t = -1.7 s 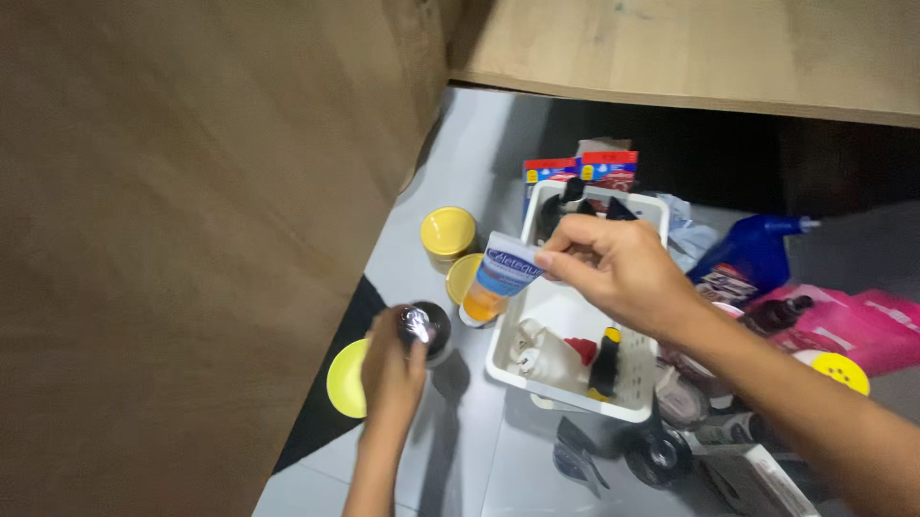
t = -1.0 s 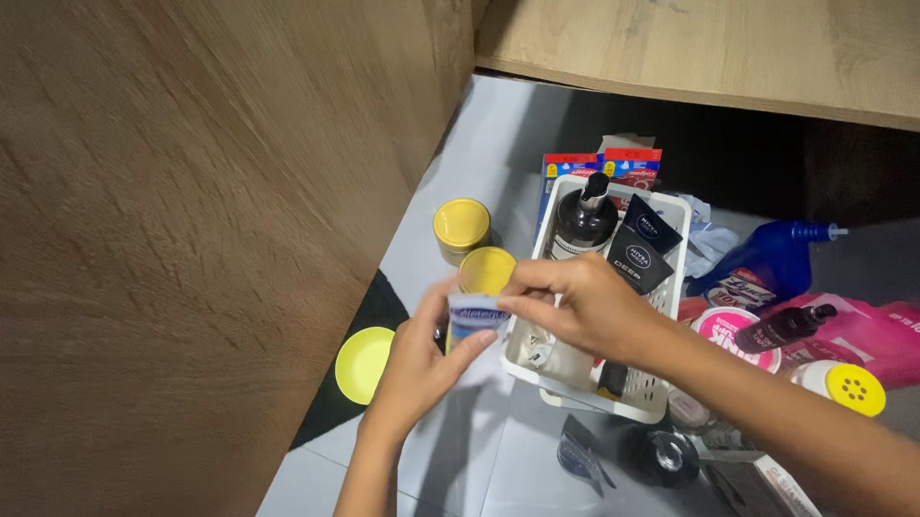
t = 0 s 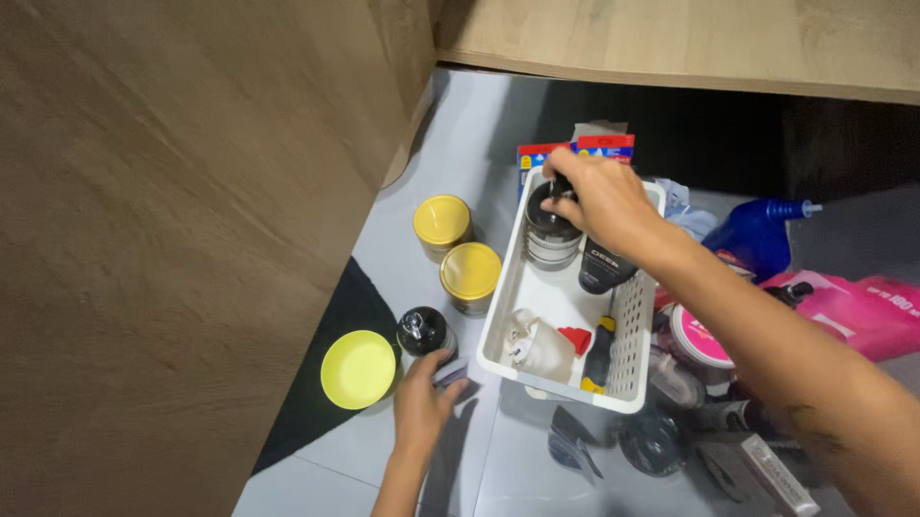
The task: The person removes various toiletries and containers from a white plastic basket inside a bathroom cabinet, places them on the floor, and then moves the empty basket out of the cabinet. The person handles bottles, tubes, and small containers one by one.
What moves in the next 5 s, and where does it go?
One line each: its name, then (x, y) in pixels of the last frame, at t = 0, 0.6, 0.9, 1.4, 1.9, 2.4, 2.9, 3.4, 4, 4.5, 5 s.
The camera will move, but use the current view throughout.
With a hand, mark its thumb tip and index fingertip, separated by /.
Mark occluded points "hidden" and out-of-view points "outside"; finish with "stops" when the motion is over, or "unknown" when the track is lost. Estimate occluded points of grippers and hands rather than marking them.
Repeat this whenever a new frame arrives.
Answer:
large dark pump bottle: (553, 223) (576, 260) (611, 267) (607, 264) (687, 262) (696, 463) (637, 500) stops
pair of black Nivea tubes: (605, 266) (605, 266) (605, 266) (605, 266) (605, 266) (605, 266) (605, 266) (605, 266) (615, 266) (614, 265) (732, 247)
red bottle cap: (575, 339) (575, 339) (575, 339) (575, 339) (575, 339) (575, 339) (575, 339) (575, 339) (593, 335) (607, 332) (588, 325)
left hand: (464, 385)/(445, 353) (575, 312)/(504, 198) (598, 307)/(535, 194) (609, 302)/(555, 178) (596, 297)/(578, 199) (596, 332)/(600, 288) (579, 329)/(583, 288) (539, 329)/(555, 303) (563, 335)/(566, 328) (575, 344)/(584, 307) (571, 338)/(564, 300)
right hand: (545, 205)/(557, 172) (541, 242)/(544, 170) (572, 249)/(566, 172) (594, 222)/(596, 161) (711, 220)/(727, 153) (686, 460)/(653, 412) outside/(618, 494) (668, 490)/(623, 451) (597, 262)/(601, 234) (594, 250)/(605, 240) (716, 227)/(734, 215)

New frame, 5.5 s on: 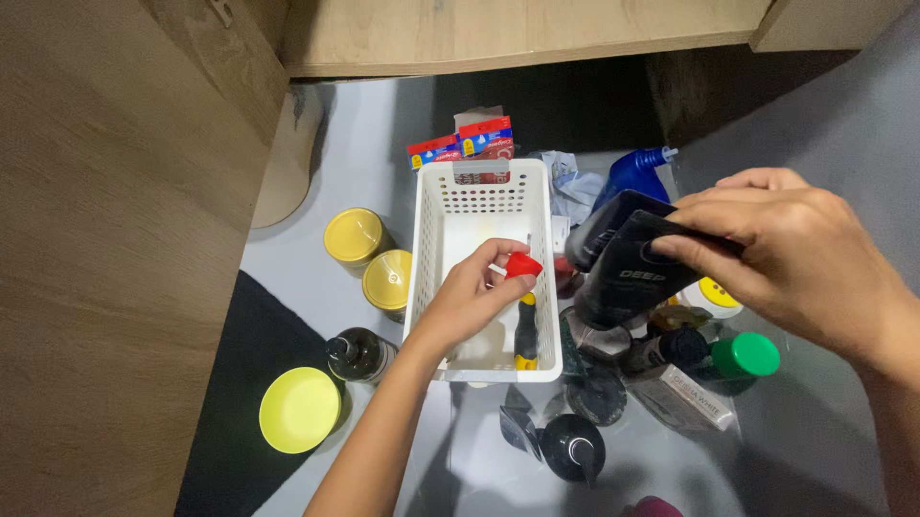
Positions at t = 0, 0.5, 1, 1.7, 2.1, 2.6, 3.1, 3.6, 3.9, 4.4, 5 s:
pair of black Nivea tubes: (628, 261) (624, 252) (570, 254) (668, 193) (624, 293) (601, 313) (587, 302) (577, 302) (584, 275) stops
red bottle cap: (522, 267) (511, 271) (469, 246) (516, 254) (521, 257) (557, 263) (569, 262) (572, 246) (609, 201) (671, 139) (708, 93)
left hand: (529, 285)/(525, 257) (525, 280)/(513, 245) (484, 255)/(470, 221) (537, 267)/(522, 228) (541, 275)/(530, 235) (569, 284)/(564, 239) (576, 282)/(576, 237) (577, 267)/(569, 226) (619, 218)/(600, 178) (674, 168)/(663, 115) (663, 142)/(643, 84)
right hand: (666, 251)/(674, 229) (652, 237)/(667, 217) (601, 244)/(605, 215) (706, 173)/(719, 162) (637, 276)/(638, 256) (598, 292)/(593, 280) (598, 292)/(592, 279) (602, 303)/(591, 275) (645, 192)/(613, 204) (701, 144)/(674, 146) (695, 111)/(701, 92)

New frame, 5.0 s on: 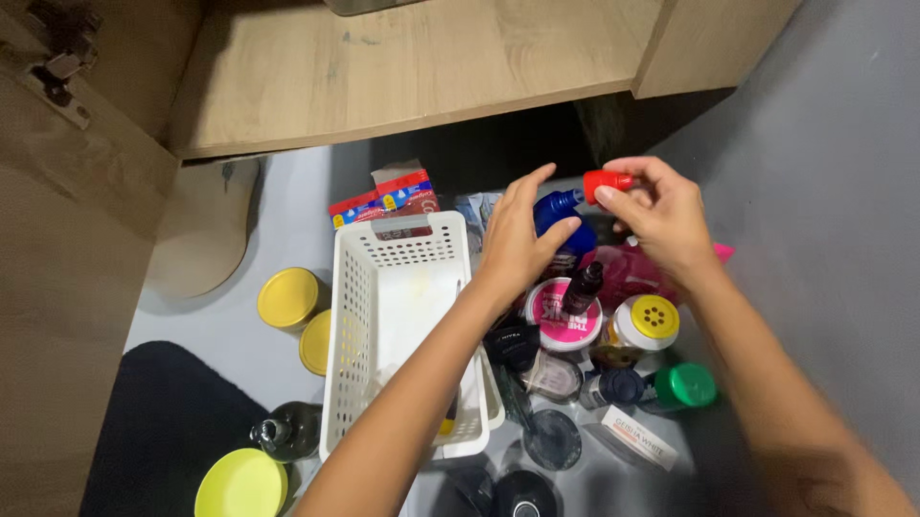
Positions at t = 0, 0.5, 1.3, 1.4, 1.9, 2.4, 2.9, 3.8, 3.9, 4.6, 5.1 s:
red bottle cap: (607, 185) (602, 127) (586, 135) (587, 141) (595, 140) (599, 149) (594, 154) (570, 212) stops
frosted glass cup: (404, 383) (404, 383) (404, 383) (404, 383) (404, 383) (404, 383) (404, 383) (404, 383) (404, 383) (454, 325) (456, 300)
white plug-in air freshener: (398, 384) (398, 384) (398, 384) (398, 384) (398, 384) (398, 384) (398, 384) (398, 384) (398, 384) (454, 326) (455, 288)
left hand: (575, 224)/(548, 165) (565, 190)/(555, 141) (583, 187)/(576, 154) (583, 188)/(573, 152) (588, 189)/(579, 154) (589, 192)/(579, 161) (589, 194)/(568, 148) (438, 333)/(447, 306) (410, 357)/(424, 334) (409, 315)/(413, 281) (462, 360)/(389, 253)
right hand: (601, 194)/(607, 172) (602, 157)/(603, 130) (580, 170)/(591, 147) (577, 165)/(599, 160) (587, 175)/(596, 145) (580, 166)/(604, 164) (587, 177)/(596, 152) (500, 244)/(494, 214) (465, 325)/(449, 300) (472, 359)/(464, 332) (477, 340)/(473, 301)

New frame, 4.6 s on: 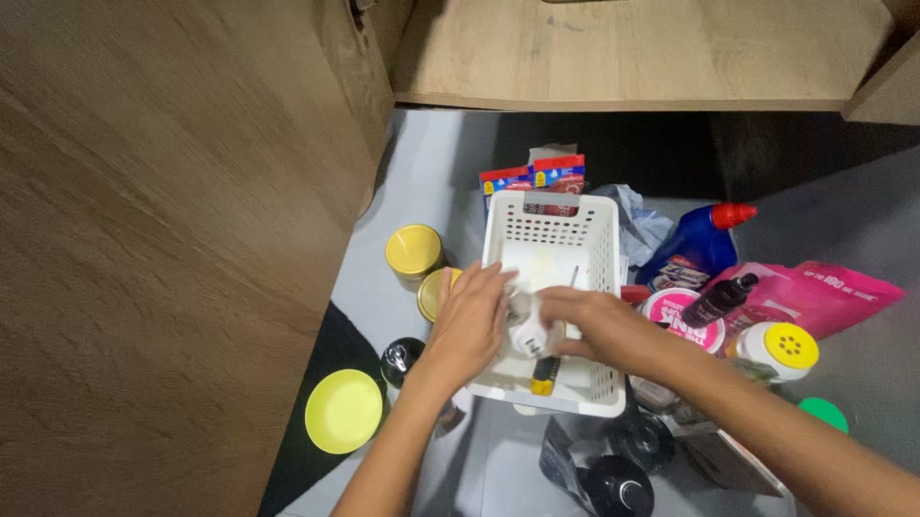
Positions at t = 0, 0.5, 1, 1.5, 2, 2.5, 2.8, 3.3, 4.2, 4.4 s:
frosted glass cup: (529, 325) (537, 301) (557, 316) (545, 304) (568, 318) (608, 282) (618, 279) (598, 286) (630, 297) (665, 328)
white plug-in air freshener: (528, 326) (536, 290) (563, 310) (601, 283) (579, 303) (636, 276) (647, 274) (618, 282) (658, 292) (688, 327)
black and yellow screwdriver: (546, 371) (546, 371) (546, 371) (546, 371) (531, 364) (517, 357) (530, 317) (526, 311) (490, 347) (519, 374)
left hand: (504, 302)/(513, 272) (559, 351)/(502, 240) (545, 358)/(531, 258) (562, 348)/(500, 240) (579, 368)/(522, 243) (543, 349)/(534, 302) (521, 363)/(517, 328) (541, 325)/(514, 304) (481, 380)/(470, 343) (508, 407)/(499, 361)
right hand: (557, 356)/(555, 328) (571, 338)/(574, 299) (563, 330)/(567, 271) (626, 295)/(633, 247) (574, 335)/(580, 252) (610, 323)/(636, 221) (623, 320)/(651, 218) (599, 324)/(615, 227) (634, 345)/(644, 237) (674, 387)/(665, 272)

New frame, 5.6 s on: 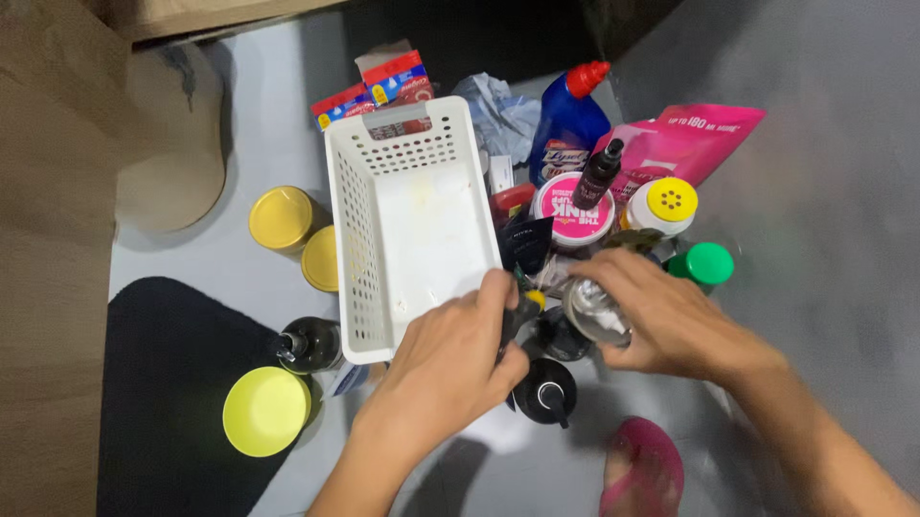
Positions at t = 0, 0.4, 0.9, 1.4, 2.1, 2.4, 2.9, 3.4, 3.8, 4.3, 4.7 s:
frosted glass cup: (595, 310) (675, 262) (698, 104) (503, 146) (401, 251) (365, 316) (362, 289) (403, 327) (419, 357) (399, 351) (387, 332)
white plug-in air freshener: (598, 304) (696, 270) (728, 99) (526, 134) (405, 236) (371, 304) (360, 278) (405, 320) (419, 350) (397, 346) (392, 326)
black and yellow screwdriver: (520, 312) (591, 220) hidden (240, 276) (226, 483) outside (345, 434) (367, 415) (361, 410) outside outside
left hand: (515, 343)/(502, 299) (552, 282)/(542, 242) (556, 205)/(549, 146) (320, 289)/(266, 240) (254, 507)/(250, 460) outside/(252, 500) (368, 455)/(367, 423) (390, 425)/(383, 406) (399, 410)/(392, 382) (368, 358)/(373, 320) (310, 363)/(314, 320)
right hand: (605, 348)/(571, 268) (680, 304)/(690, 210) (699, 146)/(738, 30) (511, 206)/(493, 69) (417, 304)/(335, 209) (386, 364)/(288, 286) (374, 337)/(291, 269) (414, 379)/(346, 304) (434, 412)/(371, 339) (414, 401)/(340, 341) (392, 381)/(326, 326)

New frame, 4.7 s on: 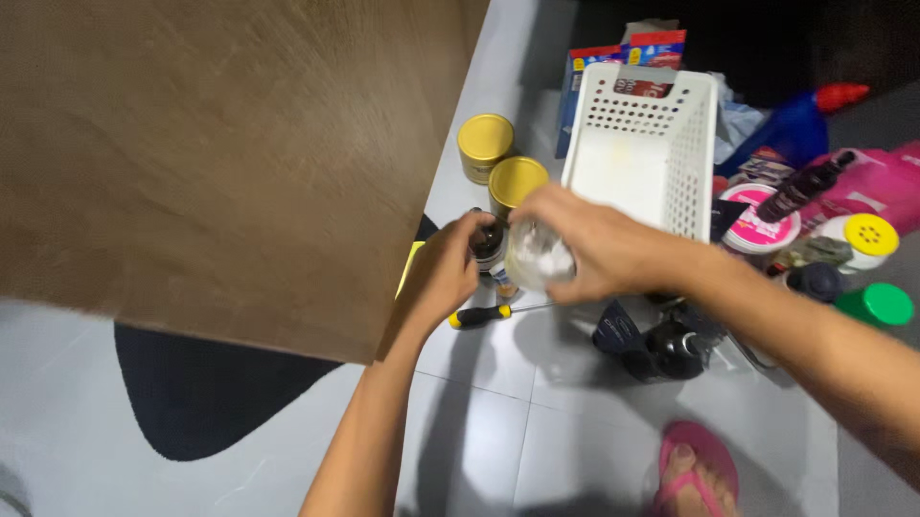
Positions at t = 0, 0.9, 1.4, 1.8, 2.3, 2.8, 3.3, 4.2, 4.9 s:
frosted glass cup: (539, 257) (503, 322) (489, 346) (489, 346) (489, 346) (489, 346) (489, 346) hidden hidden
white plug-in air freshener: (546, 253) (504, 320) (489, 345) (489, 345) (489, 345) (489, 345) (489, 345) hidden hidden
white perforated plastic basket: (637, 172) (637, 172) (637, 172) (617, 184) (621, 174) (627, 231) (714, 218) (572, 242) (603, 324)
left hand: (469, 254)/(487, 218) (455, 275)/(476, 244) (484, 221)/(494, 181) (553, 193)/(527, 161) (549, 179)/(539, 152) (488, 216)/(493, 192) (342, 273)/(348, 242) (470, 287)/(455, 225) (497, 368)/(479, 303)
right hand: (555, 290)/(517, 219) (527, 369)/(481, 351) (526, 330)/(511, 272) (671, 189)/(714, 142) (687, 184)/(718, 140) (705, 225)/(720, 186) (818, 240)/(838, 202) (679, 212)/(697, 131) (630, 212)/(599, 166)

